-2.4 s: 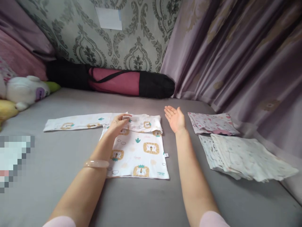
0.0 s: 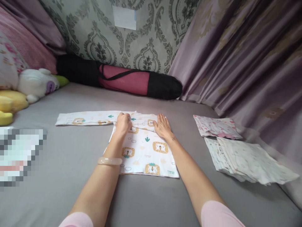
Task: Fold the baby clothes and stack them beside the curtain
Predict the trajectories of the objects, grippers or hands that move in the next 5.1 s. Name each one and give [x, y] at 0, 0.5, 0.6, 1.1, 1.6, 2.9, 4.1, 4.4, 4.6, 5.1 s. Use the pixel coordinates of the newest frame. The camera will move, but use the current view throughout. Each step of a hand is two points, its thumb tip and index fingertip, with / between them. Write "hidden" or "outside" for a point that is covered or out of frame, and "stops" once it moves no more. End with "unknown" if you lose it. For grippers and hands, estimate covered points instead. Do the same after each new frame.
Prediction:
white lion-print baby shirt: [145, 143] [145, 142] [145, 143] [144, 144] [139, 144] [140, 143] [138, 144] [142, 144] stops
left hand: [127, 122]/[130, 118] [127, 119]/[130, 116] [126, 119]/[130, 115] [120, 115]/[121, 112] [84, 115]/[69, 115] [82, 108]/[65, 102] [113, 89]/[113, 83] [139, 98]/[142, 96] [122, 100]/[123, 101] [122, 125]/[120, 121]
right hand: [154, 121]/[158, 115] [156, 116]/[156, 111] [150, 121]/[149, 115] [143, 123]/[143, 116] [126, 123]/[127, 116] [117, 123]/[113, 125] [141, 110]/[137, 111] [166, 110]/[151, 114] [165, 112]/[153, 115] [157, 121]/[157, 121]

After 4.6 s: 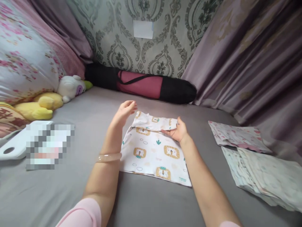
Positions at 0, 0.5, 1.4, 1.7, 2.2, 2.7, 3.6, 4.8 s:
left hand: [137, 103]/[138, 104] [135, 126]/[134, 123] [149, 120]/[149, 115] [148, 121]/[142, 115] [148, 121]/[141, 115] [148, 121]/[143, 115] [126, 121]/[128, 124] [131, 117]/[131, 118]
right hand: [178, 116]/[165, 119] [169, 125]/[169, 125] [152, 127]/[152, 120] [153, 128]/[154, 120] [166, 127]/[172, 122] [168, 126]/[171, 119] [147, 126]/[149, 119] [146, 121]/[148, 114]

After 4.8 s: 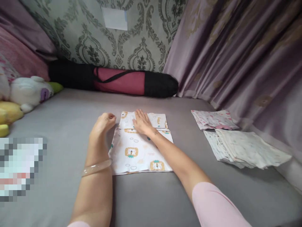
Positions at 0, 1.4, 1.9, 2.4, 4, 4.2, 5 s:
white lion-print baby shirt: [143, 141] [144, 140] [143, 141] [143, 139] [147, 142] stops
left hand: [116, 118]/[117, 119] [141, 121]/[138, 114] [131, 121]/[128, 115] [132, 137]/[131, 125] unknown
right hand: [133, 119]/[135, 112] [146, 122]/[145, 116] [158, 122]/[159, 116] [159, 140]/[157, 128] [188, 164]/[178, 159] [191, 165]/[181, 161] [185, 145]/[178, 144]

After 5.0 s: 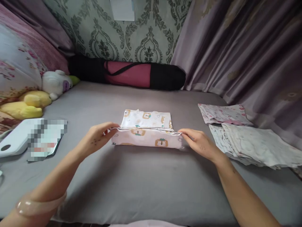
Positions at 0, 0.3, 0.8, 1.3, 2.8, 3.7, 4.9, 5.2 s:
white lion-print baby shirt: [147, 131] [147, 127] [147, 123] [147, 122] [145, 123] [146, 123] [148, 123] [148, 123]
left hand: [117, 130]/[118, 129] [124, 116]/[125, 116] [127, 112]/[127, 112] [126, 111]/[123, 107] [135, 122]/[132, 114] [128, 125]/[126, 118] [127, 125]/[128, 119] [124, 122]/[125, 118]
right hand: [183, 134]/[177, 133] [177, 121]/[172, 120] [173, 114]/[170, 114] [174, 114]/[172, 112] [155, 122]/[158, 115] [160, 122]/[162, 115] [138, 120]/[140, 112] [137, 120]/[140, 112]

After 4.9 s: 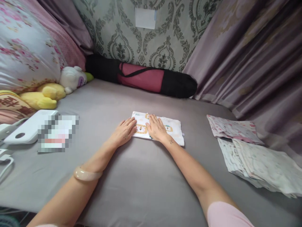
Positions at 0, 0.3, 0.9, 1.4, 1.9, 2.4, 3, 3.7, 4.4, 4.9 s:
left hand: [136, 128]/[137, 122] [133, 125]/[134, 120] [127, 122]/[132, 120] [125, 122]/[129, 117] [139, 122]/[138, 115] [151, 122]/[149, 115] [152, 124]/[150, 117] [145, 117]/[139, 111] [135, 117]/[137, 112] [137, 117]/[138, 112]
right hand: [147, 124]/[149, 116] [146, 124]/[149, 116] [138, 121]/[141, 115] [127, 122]/[130, 115] [154, 122]/[155, 115] [156, 125]/[157, 116] [158, 126]/[160, 118] [169, 123]/[174, 118] [175, 123]/[174, 119] [177, 122]/[174, 120]

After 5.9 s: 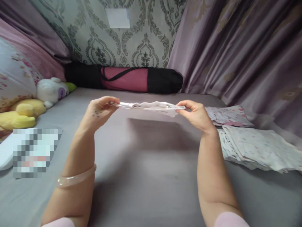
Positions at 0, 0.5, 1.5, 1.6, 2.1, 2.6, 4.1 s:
white lion-print baby shirt: [148, 107] [146, 129] stops
right hand: [176, 111]/[175, 109] [171, 136]/[170, 136] [147, 126]/[146, 118] [146, 126]/[145, 118] [152, 125]/[152, 116] [157, 124]/[159, 116] [169, 127]/[169, 123]

